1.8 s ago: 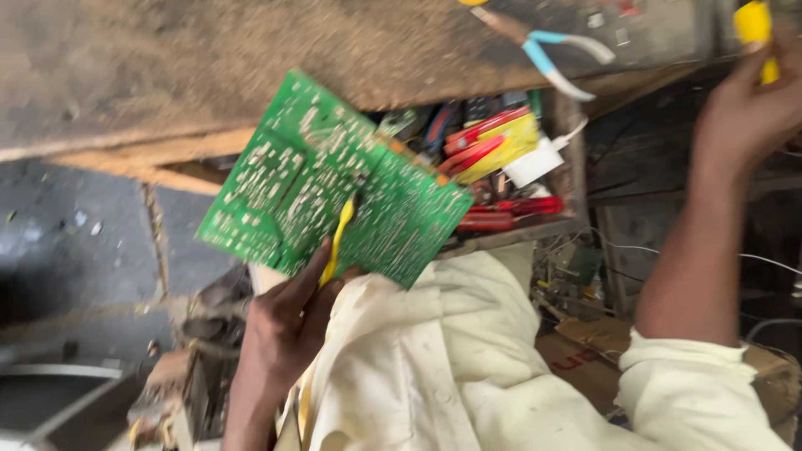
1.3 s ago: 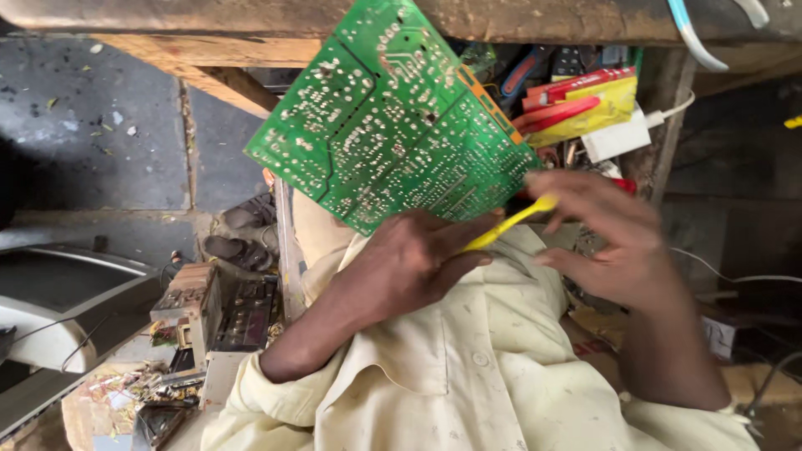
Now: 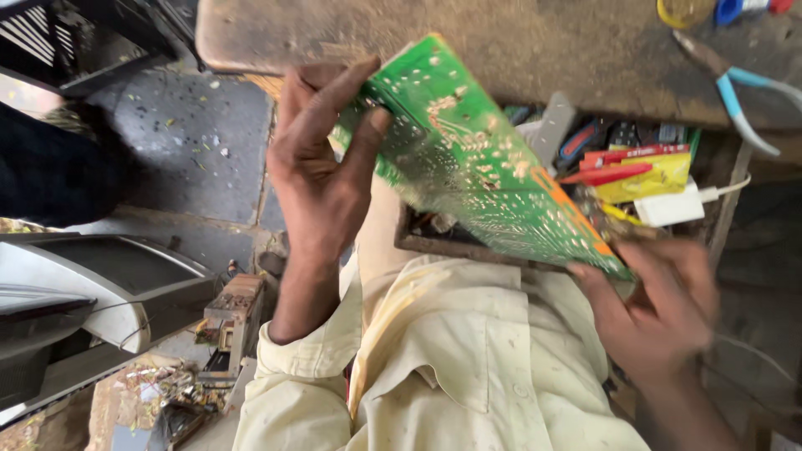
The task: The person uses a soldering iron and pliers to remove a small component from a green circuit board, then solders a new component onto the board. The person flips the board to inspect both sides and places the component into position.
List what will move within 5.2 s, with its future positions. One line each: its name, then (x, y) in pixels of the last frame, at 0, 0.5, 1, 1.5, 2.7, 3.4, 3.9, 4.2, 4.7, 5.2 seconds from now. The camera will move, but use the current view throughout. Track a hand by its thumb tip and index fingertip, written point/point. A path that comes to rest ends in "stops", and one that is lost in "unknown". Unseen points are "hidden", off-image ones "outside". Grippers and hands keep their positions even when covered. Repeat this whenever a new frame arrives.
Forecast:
green and orange circuit board: (482, 163) (510, 38) (509, 18) (498, 0) (480, 0) outside (507, 1) (501, 6) outside outside
small yellow transformer with metal pins: hidden hidden hidden hidden hidden hidden (619, 76) (619, 127) (582, 168) (517, 140)
left hand: (387, 121)/(372, 77) (375, 68)/(378, 27) (462, 8)/outside outside outside outside (447, 5)/outside (414, 1)/outside (572, 207)/(584, 151) (514, 156)/(521, 117)
right hand: (579, 266)/(619, 244) (629, 104)/(621, 94) (608, 128)/(596, 113) (519, 55)/(523, 37) (515, 50)/(524, 32) (517, 54)/(526, 39) (631, 98)/(633, 58) (638, 145)/(631, 108) (593, 179)/(599, 154) (602, 140)/(613, 116)

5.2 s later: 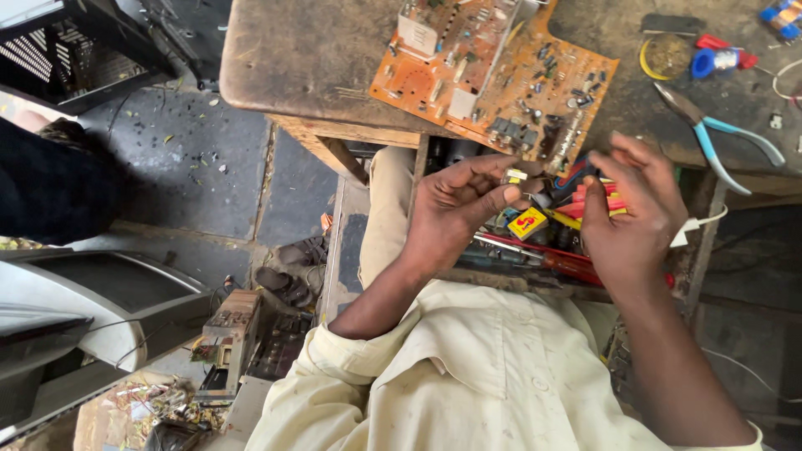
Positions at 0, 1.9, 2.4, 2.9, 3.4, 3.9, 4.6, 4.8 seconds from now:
small yellow transformer with metal pins: (515, 177) (414, 214) (487, 179) (517, 173) (532, 165) (539, 127) (654, 37) (649, 51)
round yellow flux tin: (665, 56) (665, 56) (661, 54) (571, 176) (552, 175) (614, 115) (621, 96) (621, 96)
left hand: (513, 191)/(518, 157) (410, 223)/(408, 201) (475, 189)/(485, 158) (510, 190)/(512, 156) (529, 183)/(526, 160) (537, 143)/(538, 122) (664, 21)/(669, 16) (662, 39)/(667, 36)

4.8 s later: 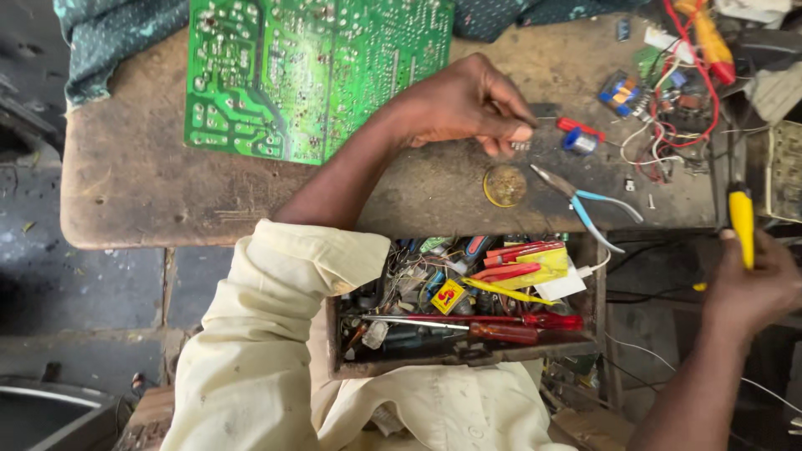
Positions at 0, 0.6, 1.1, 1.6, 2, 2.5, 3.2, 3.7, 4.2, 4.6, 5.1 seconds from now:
yellow-handled soldering iron: (741, 210) (736, 303) (651, 264) (650, 263) (640, 264) stops
right hand: (733, 243)/(751, 237) (723, 329)/(734, 322) (667, 293)/(684, 285) (666, 292)/(682, 286) (659, 292)/(672, 289) stops

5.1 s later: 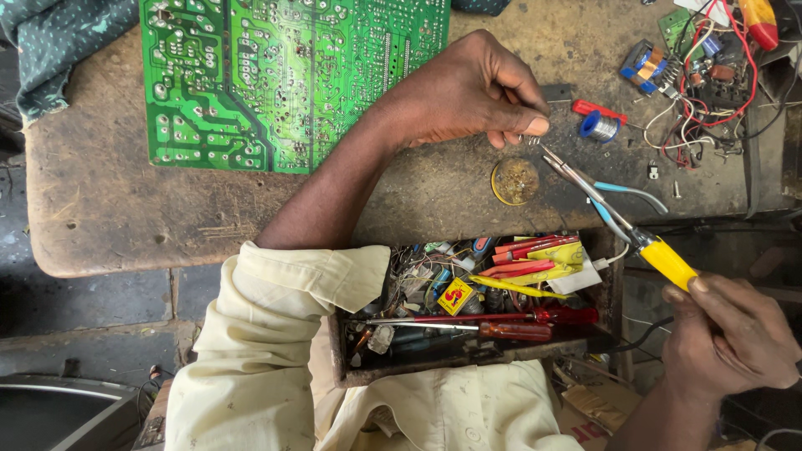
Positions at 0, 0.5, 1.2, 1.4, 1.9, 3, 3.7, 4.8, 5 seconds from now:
small yellow transformer with metal pins: (531, 138) (533, 137) (531, 138) (531, 138) (530, 138) (528, 134) (523, 107) (523, 125) (523, 127)
yellow-handled soldering iron: (658, 253) (660, 256) (651, 254) (649, 254) (654, 254) (657, 251) (676, 242) (636, 245) (634, 245)
left hand: (542, 128)/(542, 118) (543, 128)/(542, 119) (544, 130)/(537, 123) (544, 128)/(537, 123) (543, 129)/(536, 122) (541, 124)/(537, 117) (538, 91)/(538, 86) (541, 113)/(538, 107) (540, 115)/(536, 109)
right hand: (684, 282)/(694, 281) (684, 285)/(695, 284) (679, 282)/(686, 283) (677, 280)/(682, 284) (679, 280)/(687, 281) (691, 280)/(697, 280) (693, 277)/(700, 271) (652, 275)/(669, 271) (655, 275)/(669, 271)

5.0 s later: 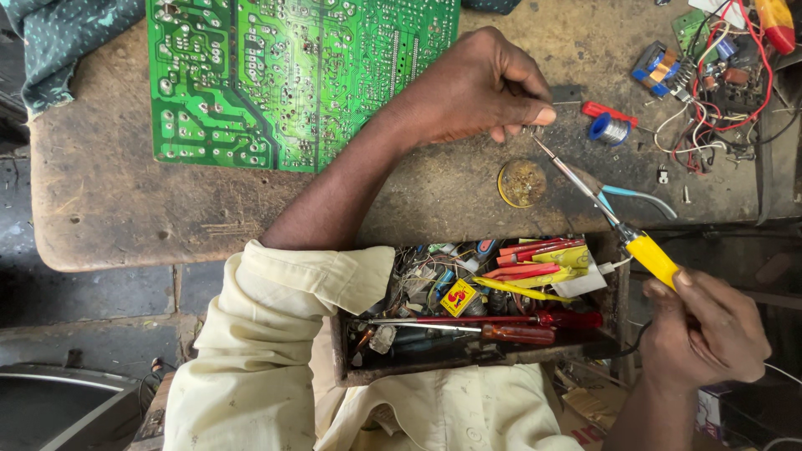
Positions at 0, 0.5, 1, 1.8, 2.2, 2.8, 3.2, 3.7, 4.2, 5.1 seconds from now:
left hand: (551, 115)/(547, 108) (545, 119)/(539, 112) (555, 117)/(531, 113) (554, 120)/(523, 117) stops

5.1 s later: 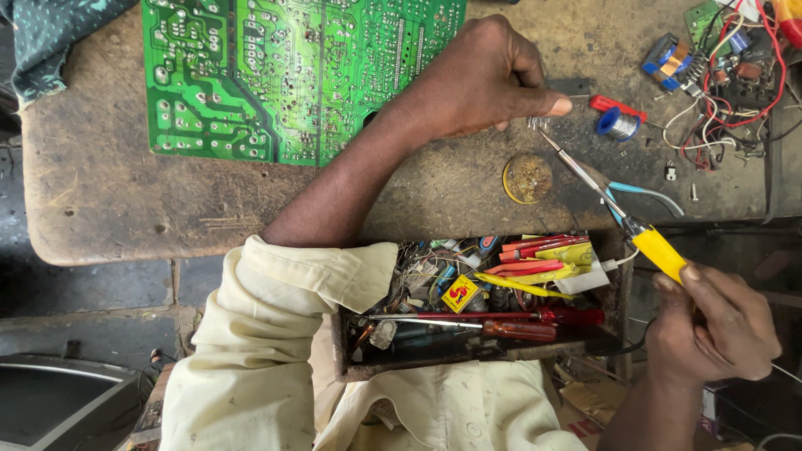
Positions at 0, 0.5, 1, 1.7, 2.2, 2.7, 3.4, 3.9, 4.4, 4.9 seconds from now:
yellow-handled soldering iron: (650, 243) (641, 240) (637, 243) (700, 252) (664, 243) (664, 242) (662, 240) (661, 240) (660, 242) outside
left hand: (563, 109)/(527, 108) (565, 110)/(528, 111) (562, 110)/(527, 110) (562, 100)/(537, 102) (560, 105)/(546, 103) (560, 102)/(546, 102) (558, 102)/(546, 102) (556, 105)/(548, 103) (558, 111)/(549, 108) (542, 102)/(536, 101)
right hand: (665, 270)/(686, 273) (664, 270)/(678, 268) (665, 271)/(680, 271) (714, 286)/(727, 282) (679, 277)/(691, 270) (675, 276)/(690, 268) (674, 270)/(689, 264) (675, 271)/(687, 265) (677, 273)/(690, 265) outside

